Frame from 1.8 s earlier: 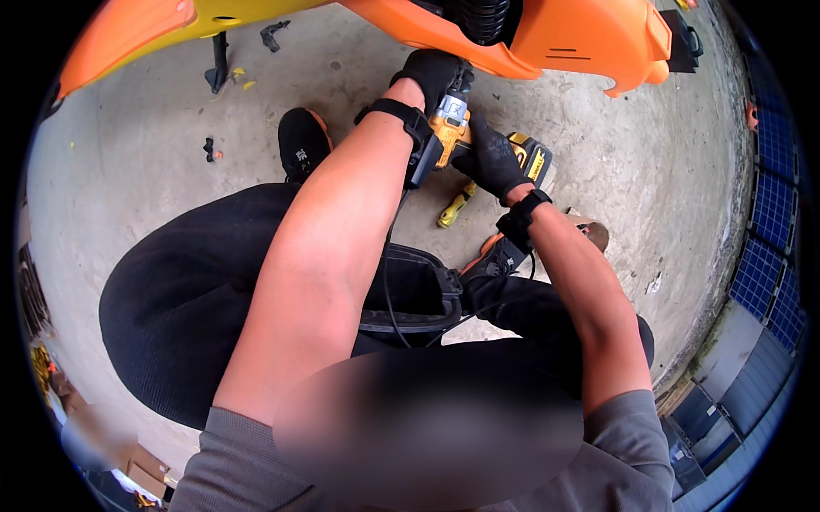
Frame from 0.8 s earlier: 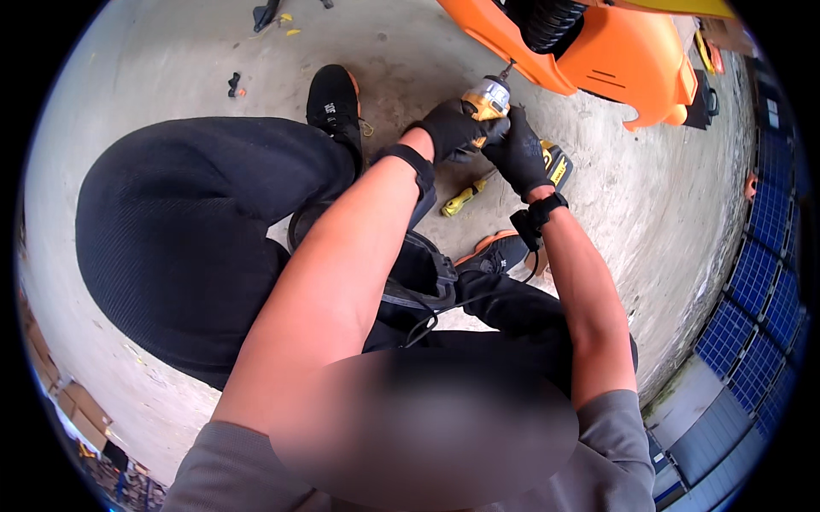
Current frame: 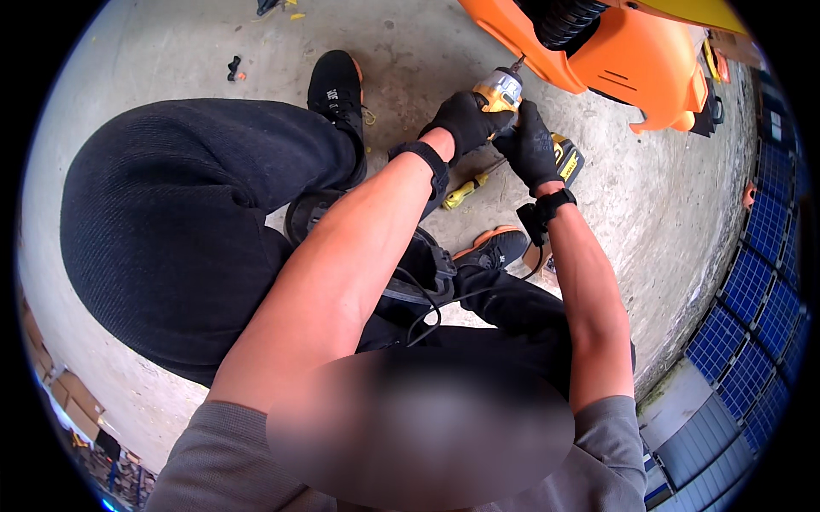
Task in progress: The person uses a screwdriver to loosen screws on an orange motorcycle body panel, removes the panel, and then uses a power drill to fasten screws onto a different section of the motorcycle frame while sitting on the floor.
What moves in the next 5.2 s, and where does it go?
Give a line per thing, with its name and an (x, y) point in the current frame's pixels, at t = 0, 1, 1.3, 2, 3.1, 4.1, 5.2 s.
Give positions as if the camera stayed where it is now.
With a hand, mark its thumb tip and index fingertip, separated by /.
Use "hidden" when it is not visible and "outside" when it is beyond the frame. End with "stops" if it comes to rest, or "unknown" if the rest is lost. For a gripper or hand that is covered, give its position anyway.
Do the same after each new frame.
yellow and black cordless impact driver: (501, 100) (502, 98) (502, 99) (501, 98) (503, 99) (565, 162) (612, 190)
left hand: (513, 118)/(489, 114) (515, 118)/(490, 115) (514, 119)/(489, 114) (516, 120)/(488, 113) (517, 121)/(491, 115) (520, 42)/(505, 57) (553, 63)/(543, 73)
right hand: (499, 136)/(514, 107) (500, 136)/(515, 110) (499, 137)/(515, 110) (499, 133)/(517, 106) (502, 133)/(517, 109) (541, 170)/(556, 161) (585, 175)/(587, 180)

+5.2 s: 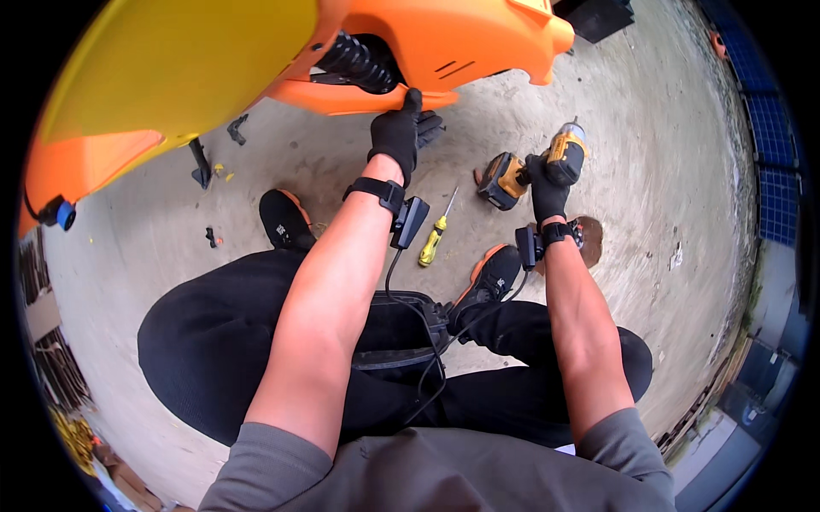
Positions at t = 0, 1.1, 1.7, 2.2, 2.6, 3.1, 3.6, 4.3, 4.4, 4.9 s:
yellow and black cordless impact driver: (556, 161) (546, 185) stops
narrow orange side cover panel: (361, 100) (357, 92) (350, 93) (410, 95) (418, 93) (339, 93) (355, 93) (352, 92) (354, 91) (370, 93)
left hand: (416, 92)/(423, 102) (417, 84)/(410, 72) (410, 92)/(409, 81) (406, 93)/(403, 78) (408, 95)/(410, 76) (403, 96)/(405, 74) (399, 109)/(394, 81) (375, 116)/(371, 107) (375, 116)/(371, 108) (361, 117)/(369, 108)
right hand: (530, 159)/(538, 161) (498, 187)/(511, 183) (459, 125)/(462, 122) (435, 95)/(449, 88) (432, 94)/(446, 89) (431, 94)/(444, 87) (433, 94)/(446, 91) (437, 93)/(443, 94) (435, 91)/(443, 93) (436, 87)/(448, 87)

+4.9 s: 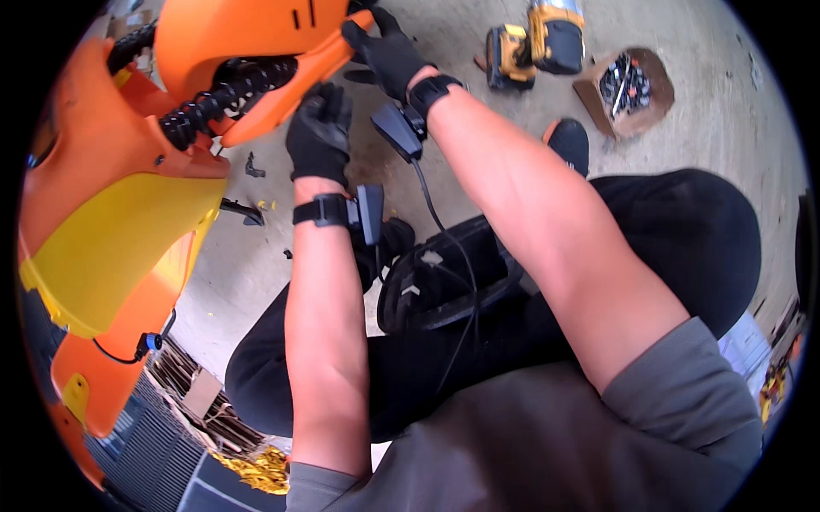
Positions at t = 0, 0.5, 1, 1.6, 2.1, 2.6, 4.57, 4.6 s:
left hand: (316, 102)/(318, 88) (301, 94)/(315, 84) (288, 93)/(300, 81) (290, 97)/(302, 83) (289, 93)/(298, 80) (311, 113)/(320, 105) (387, 154)/(394, 157) (384, 157)/(391, 160)
right hand: (343, 31)/(368, 11) (329, 37)/(361, 14) (326, 30)/(362, 15) (334, 38)/(368, 17) (340, 37)/(368, 22) (392, 80)/(389, 92) (453, 124)/(457, 120) (450, 125)/(454, 121)

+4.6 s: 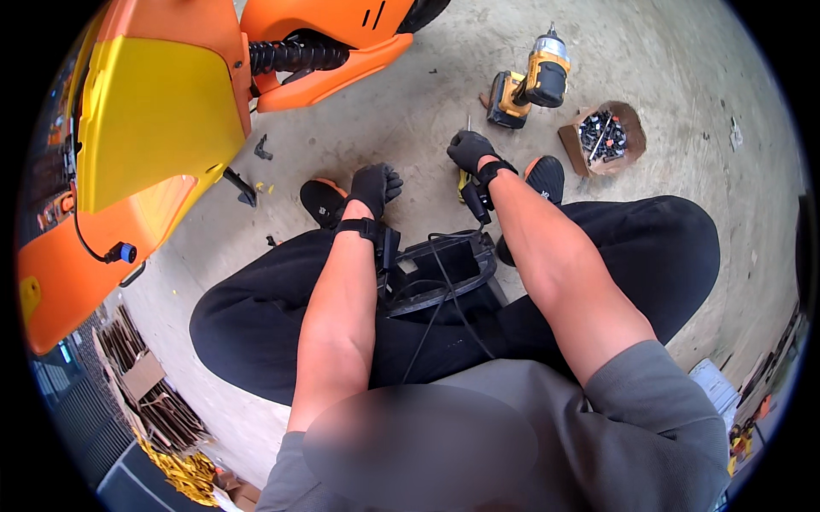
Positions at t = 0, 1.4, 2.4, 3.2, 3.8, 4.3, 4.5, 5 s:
yellow-handled screwdriver: (464, 177) hidden (439, 147) (422, 111) (420, 60) (413, 66) (408, 57) (414, 60)
left hand: (386, 166)/(390, 170) (327, 85)/(338, 79) (328, 84)/(336, 79) (338, 103)/(349, 96) (321, 84)/(336, 85) (324, 94)/(348, 93) (344, 101)/(351, 97) (351, 91)/(352, 86)
right hand: (448, 149)/(453, 148) (443, 129)/(462, 125) (446, 154)/(453, 147) (428, 127)/(429, 113) (419, 38)/(412, 38) (414, 46)/(411, 42) (407, 44)/(408, 36) (410, 41)/(411, 32)

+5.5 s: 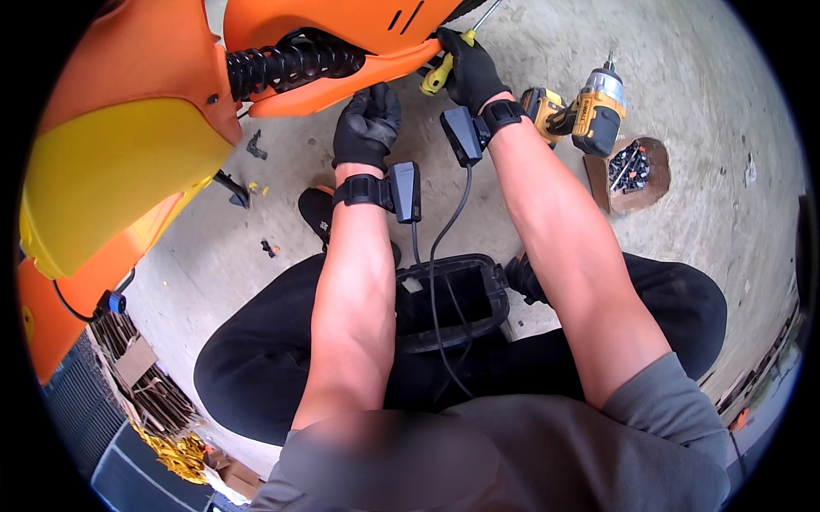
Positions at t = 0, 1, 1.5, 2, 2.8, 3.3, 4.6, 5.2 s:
yellow-handled screwdriver: (445, 67) (449, 67) (446, 121) (547, 85) (521, 220) (529, 204) (535, 202) (535, 202)
left hand: (362, 96)/(365, 85) (371, 103)/(372, 98) (385, 119)/(389, 109) (436, 120)/(444, 116) (486, 180)/(484, 178) (494, 179)/(494, 183) (516, 165)/(519, 168) (514, 168)/(518, 173)
right hand: (435, 47)/(437, 31) (446, 62)/(448, 35) (430, 108)/(431, 107) (518, 71)/(529, 69) (531, 192)/(531, 193) (542, 178)/(544, 179) (616, 150)/(616, 149) (613, 142)/(617, 142)

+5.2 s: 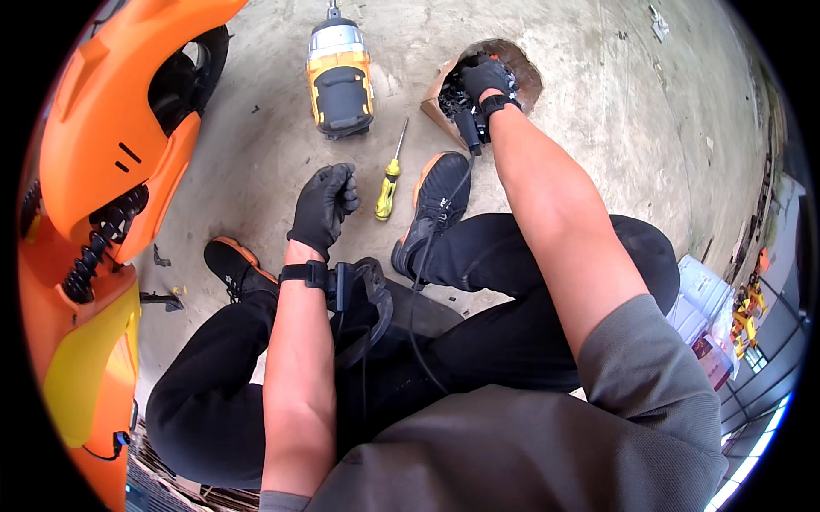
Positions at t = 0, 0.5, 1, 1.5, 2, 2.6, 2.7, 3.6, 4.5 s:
left hand: (340, 169)/(351, 169) (361, 186)/(367, 185) (350, 188)/(359, 182) (235, 235)/(243, 225) (233, 277)/(229, 258) (202, 259)/(212, 250) (202, 261)/(210, 249) (222, 234)/(228, 207) (184, 260)/(158, 230)
right hand: (466, 68)/(474, 65) (472, 58)/(458, 57) (412, 78)/(388, 70) (246, 235)/(241, 230) (213, 245)/(217, 251) (227, 253)/(221, 248) (230, 256)/(223, 250) (246, 215)/(239, 203) (187, 239)/(178, 221)

